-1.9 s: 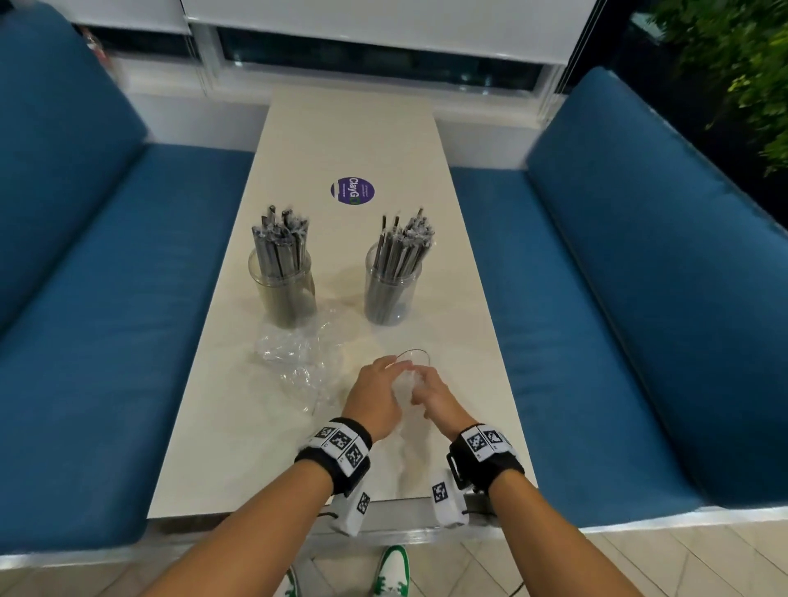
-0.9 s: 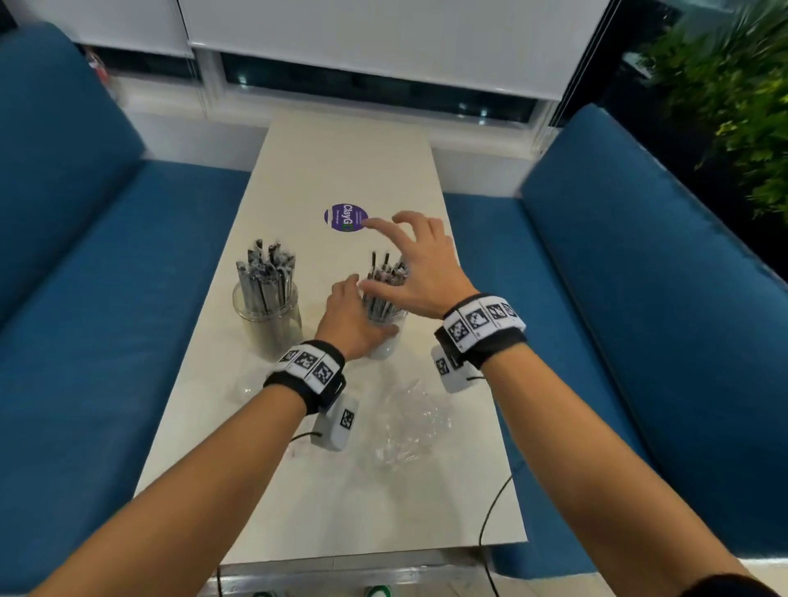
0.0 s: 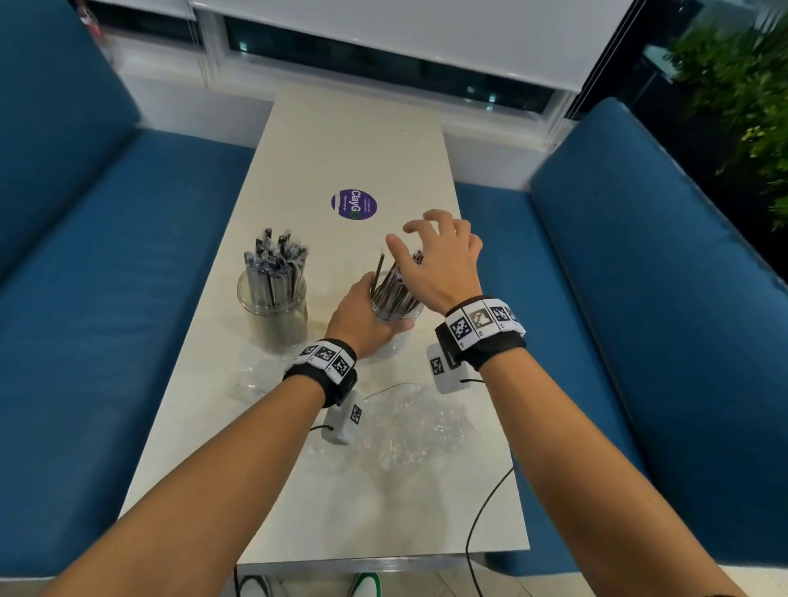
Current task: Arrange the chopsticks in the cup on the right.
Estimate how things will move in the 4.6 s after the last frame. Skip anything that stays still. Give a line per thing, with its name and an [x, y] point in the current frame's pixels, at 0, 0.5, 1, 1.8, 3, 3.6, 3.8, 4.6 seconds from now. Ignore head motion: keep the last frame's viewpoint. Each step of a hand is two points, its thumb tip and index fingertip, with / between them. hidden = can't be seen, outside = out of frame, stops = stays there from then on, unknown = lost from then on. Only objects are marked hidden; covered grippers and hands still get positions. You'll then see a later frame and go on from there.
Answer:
left hand: [416, 321]/[386, 286] [414, 319]/[373, 275] [412, 322]/[374, 277] [411, 321]/[376, 279] [414, 322]/[378, 283] [410, 322]/[371, 277] stops
right hand: [391, 239]/[404, 230] [398, 248]/[406, 267] [401, 252]/[409, 279] [391, 270]/[396, 264] [375, 262]/[376, 262] [409, 243]/[400, 246] [398, 264]/[392, 273] [413, 242]/[411, 259]

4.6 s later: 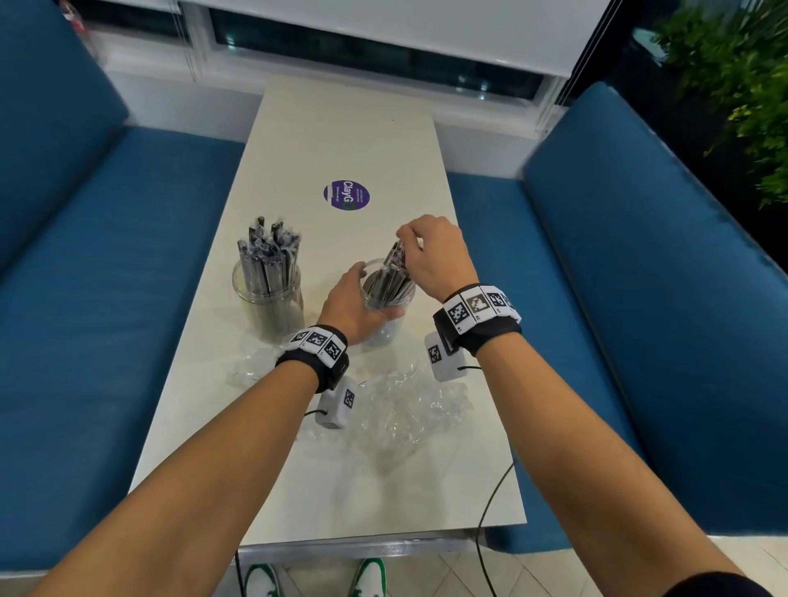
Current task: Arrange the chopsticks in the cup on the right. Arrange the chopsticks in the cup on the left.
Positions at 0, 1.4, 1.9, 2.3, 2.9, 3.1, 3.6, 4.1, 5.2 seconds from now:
bunch of wrapped dark chopsticks: [268, 263] [268, 263] [268, 263] [268, 263] [268, 263] [268, 263] [268, 263] [268, 263] [250, 258]
left hand: [403, 308]/[365, 266] [405, 310]/[366, 268] [405, 309]/[367, 269] [401, 309]/[363, 266] [403, 309]/[363, 266] [403, 309]/[360, 263] [398, 314]/[349, 267] [235, 280]/[214, 269] [279, 299]/[255, 261]
right hand: [405, 227]/[403, 244] [393, 256]/[384, 247] [384, 231]/[375, 217] [386, 232]/[380, 233] [385, 244]/[380, 250] [399, 234]/[389, 237] [409, 233]/[397, 229] [256, 231]/[252, 194] [234, 265]/[238, 229]

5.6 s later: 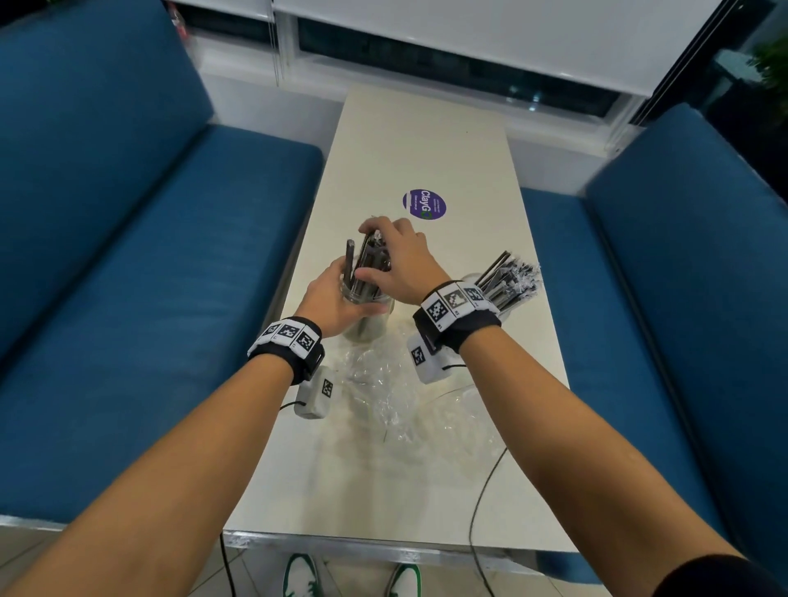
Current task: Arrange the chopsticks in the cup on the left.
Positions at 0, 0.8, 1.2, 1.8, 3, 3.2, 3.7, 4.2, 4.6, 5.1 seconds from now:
right hand: [357, 274]/[364, 235] [364, 251]/[364, 250] [365, 232]/[358, 218] [390, 229]/[380, 230] [346, 244]/[346, 245] [350, 243]/[359, 245] [404, 222]/[377, 211] [412, 223]/[392, 217] [400, 248]/[388, 238] [411, 249]/[396, 246]

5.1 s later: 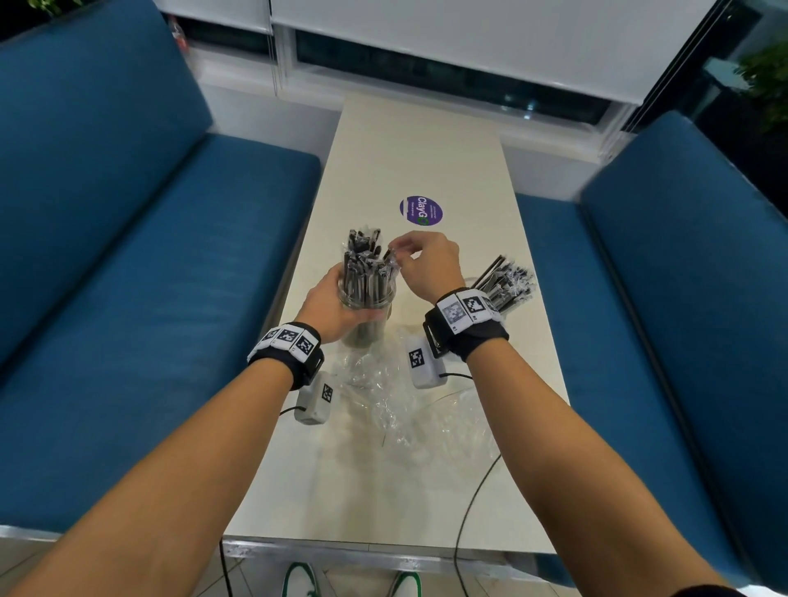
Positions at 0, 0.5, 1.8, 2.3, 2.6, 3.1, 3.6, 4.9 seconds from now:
right hand: [407, 254]/[393, 251] [343, 262]/[348, 250] [345, 229]/[346, 214] [352, 257]/[364, 258] [357, 293]/[347, 261] [385, 284]/[367, 270] [386, 292]/[343, 249] [379, 242]/[377, 258]

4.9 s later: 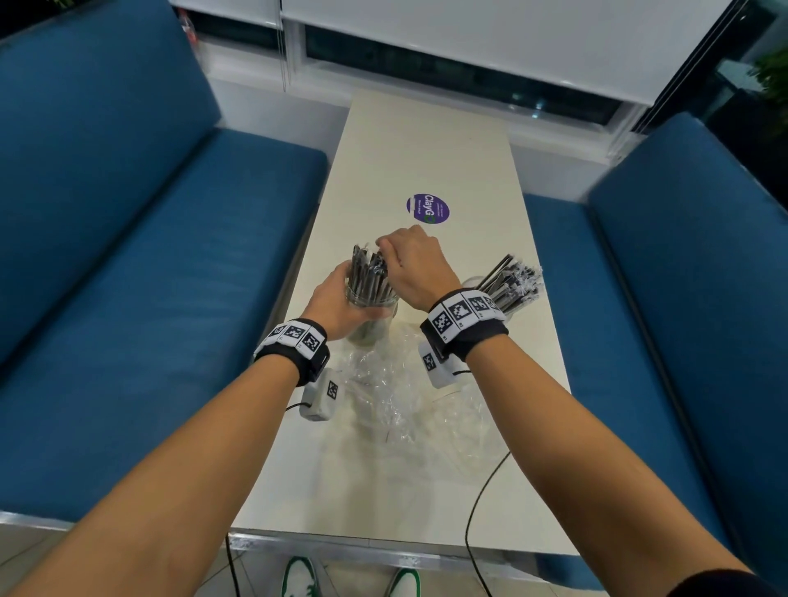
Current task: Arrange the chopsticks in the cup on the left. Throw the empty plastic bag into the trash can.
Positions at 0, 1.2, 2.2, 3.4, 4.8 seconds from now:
clear plastic bag: [465, 427] [465, 427] [465, 427] [494, 421] [235, 426]
clear plastic bag: [382, 389] [382, 389] [382, 389] [404, 418] [217, 424]
left hand: [391, 310]/[363, 268] [396, 310]/[360, 267] [391, 315]/[334, 258] [378, 400]/[393, 397] [234, 397]/[239, 385]
right hand: [387, 239]/[384, 255] [373, 268]/[366, 275] [419, 252]/[404, 239] [493, 417]/[489, 406] [230, 427]/[254, 382]

